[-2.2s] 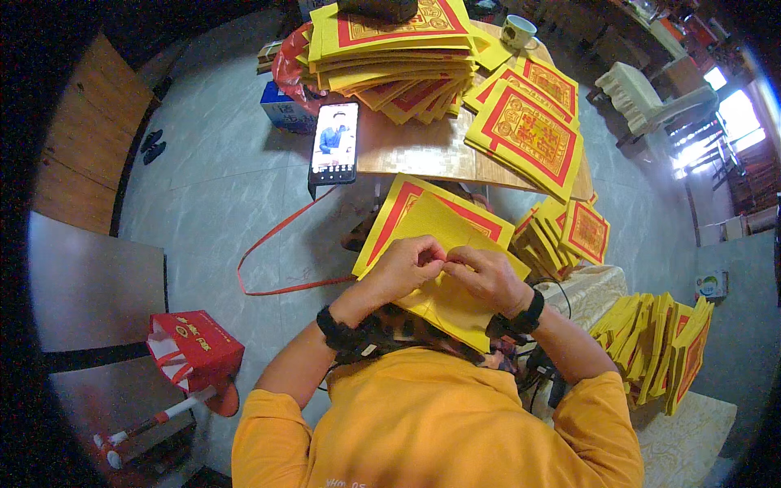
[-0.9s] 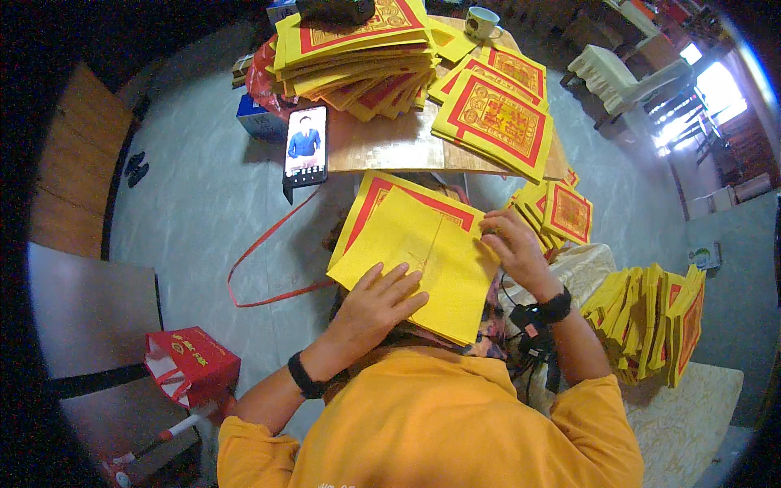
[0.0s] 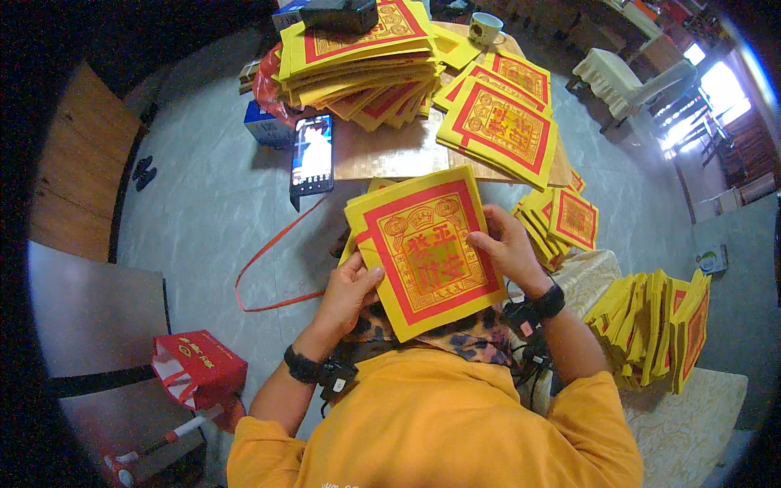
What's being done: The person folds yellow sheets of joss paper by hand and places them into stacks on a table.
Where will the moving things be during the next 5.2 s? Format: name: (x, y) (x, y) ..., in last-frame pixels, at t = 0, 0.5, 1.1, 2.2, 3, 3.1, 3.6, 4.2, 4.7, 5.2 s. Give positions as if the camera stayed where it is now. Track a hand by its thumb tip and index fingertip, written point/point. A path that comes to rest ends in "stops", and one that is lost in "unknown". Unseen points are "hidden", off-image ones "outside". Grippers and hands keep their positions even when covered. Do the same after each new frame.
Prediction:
bundle of yellow and red joss paper: (425, 253) (411, 252) (432, 226) (424, 221) (425, 229) (425, 222) (418, 128) (409, 160) (421, 226) (419, 238)
left hand: (382, 267)/(381, 253) (377, 288)/(377, 278) (400, 246)/(376, 194) (391, 245)/(387, 228) (390, 246)/(386, 227) (390, 244)/(386, 223) (376, 140)/(383, 128) (366, 159)/(371, 152) (380, 255)/(377, 228) (385, 269)/(384, 250)
right hand: (473, 237)/(473, 220) (437, 225)/(434, 205) (469, 222)/(470, 188) (463, 227)/(463, 205) (465, 218)/(465, 204) (464, 216)/(463, 203) (450, 144)/(445, 135) (467, 151)/(454, 147) (469, 214)/(459, 206) (459, 253)/(457, 238)

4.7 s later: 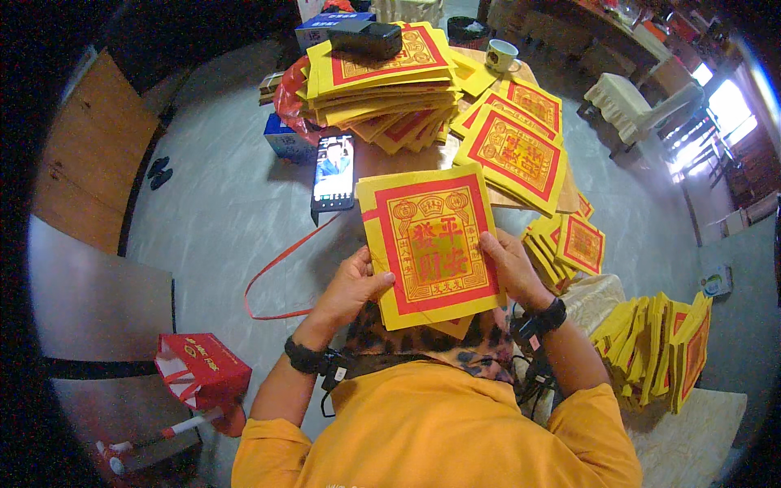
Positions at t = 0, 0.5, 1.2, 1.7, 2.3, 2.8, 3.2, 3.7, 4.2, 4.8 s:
bundle of yellow and red joss paper: (433, 248) (432, 259) (433, 275) (431, 273) (432, 275) (433, 278) (426, 267) (466, 282) (468, 293) (424, 275)
left hand: (394, 273)/(392, 247) (398, 286)/(398, 269) (383, 295)/(381, 283) (381, 299)/(381, 286) (387, 298)/(384, 285) (395, 301)/(389, 278) (381, 291)/(382, 282) (399, 309)/(400, 297) (413, 308)/(414, 298) (371, 295)/(369, 287)
right hand: (480, 238)/(470, 230) (469, 275)/(467, 260) (451, 233)/(453, 208) (463, 236)/(463, 221) (463, 234)/(463, 229) (459, 235)/(464, 219) (506, 224)/(504, 195) (502, 289)/(500, 264) (508, 288)/(505, 268) (454, 231)/(445, 207)

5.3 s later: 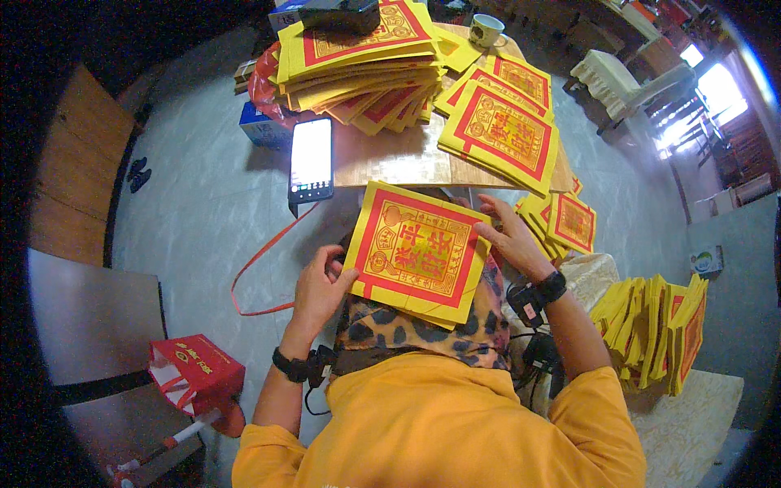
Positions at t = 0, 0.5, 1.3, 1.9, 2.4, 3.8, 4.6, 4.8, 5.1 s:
thin red thread: hidden hidden hidden hidden hidden hidden (477, 299) (469, 312) (471, 281)
left hand: (351, 268)/(338, 251) (373, 256)/(363, 235) (416, 308)/(401, 302) (413, 302)/(404, 301) (411, 302)/(402, 302) (409, 298)/(414, 263) (456, 309)/(462, 311) (427, 299)/(434, 311) (385, 287)/(390, 295)
right hand: (475, 228)/(479, 203) (478, 238)/(478, 219) (447, 246)/(440, 236) (444, 253)/(435, 244) (446, 253)/(439, 244) (466, 327)/(449, 312) (491, 292)/(490, 288) (509, 310)/(511, 308) (562, 268)/(560, 272)

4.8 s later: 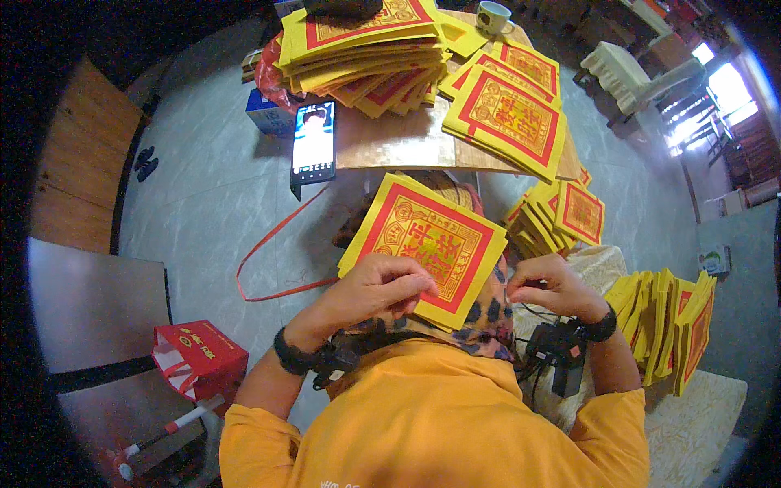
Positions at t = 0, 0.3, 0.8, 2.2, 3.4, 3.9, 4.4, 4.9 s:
bundle of yellow and red joss paper: (506, 120) (506, 120) (506, 120) (503, 126) (455, 127) (447, 143) (453, 125) (454, 133)
thin red thread: (470, 296) (473, 264) (417, 234) hidden hidden hidden hidden hidden
left hand: (426, 281)/(434, 294) (383, 266)/(389, 275) (307, 233)/(308, 242) (322, 255)/(323, 241) (398, 133)/(400, 112) (401, 150)/(406, 131) (401, 145)/(405, 127) (413, 180)/(420, 158)
right hand: (512, 296)/(514, 294) (568, 254)/(565, 258) (530, 236)/(529, 237) (512, 126)/(516, 88) (497, 139)/(501, 114) (469, 133)/(471, 112) (475, 145)/(474, 122) (491, 178)/(483, 152)

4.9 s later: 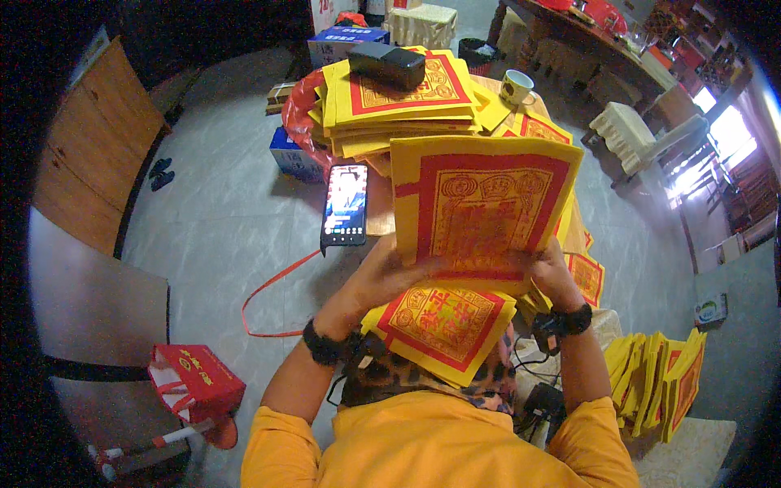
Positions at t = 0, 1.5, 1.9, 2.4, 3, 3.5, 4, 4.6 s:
bundle of yellow and red joss paper: (478, 213) (424, 272) (454, 305) (450, 327) (448, 318) (451, 320) stops
left hand: (443, 260)/(449, 239) (387, 293)/(398, 270) (415, 325)/(417, 307) (434, 361)/(449, 344) (430, 352)/(441, 339) (430, 353)/(445, 334) (502, 266)/(518, 263) (482, 249)/(474, 246)
right hand: (508, 257)/(503, 232) (484, 307)/(475, 287) (547, 273)/(547, 268) (450, 387)/(440, 368) (484, 395)/(480, 383) (469, 418)/(473, 410) (454, 408)/(449, 394) (448, 401)/(431, 386)

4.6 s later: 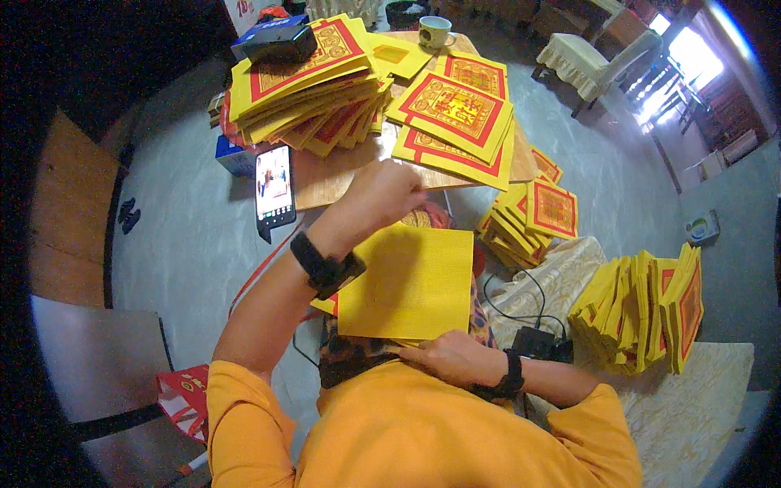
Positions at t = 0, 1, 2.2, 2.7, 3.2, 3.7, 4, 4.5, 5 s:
thin red thread: hidden (428, 238) (415, 247) (409, 246) (407, 248) (405, 264) stops
left hand: (418, 197)/(411, 196) (432, 207)/(430, 212) (410, 287)/(412, 275) (409, 293)/(414, 283) (415, 309)/(426, 293) (446, 355)/(450, 351) (439, 347)/(436, 355) (419, 352)/(416, 364) (397, 354)/(399, 360)
right hand: (421, 363)/(401, 351) (422, 367)/(398, 352) (471, 376)/(472, 365) (415, 326)/(414, 324) (470, 366)/(467, 360) (467, 354)/(464, 347) (493, 330)/(494, 325) (526, 259)/(527, 258) (568, 221)/(566, 212)

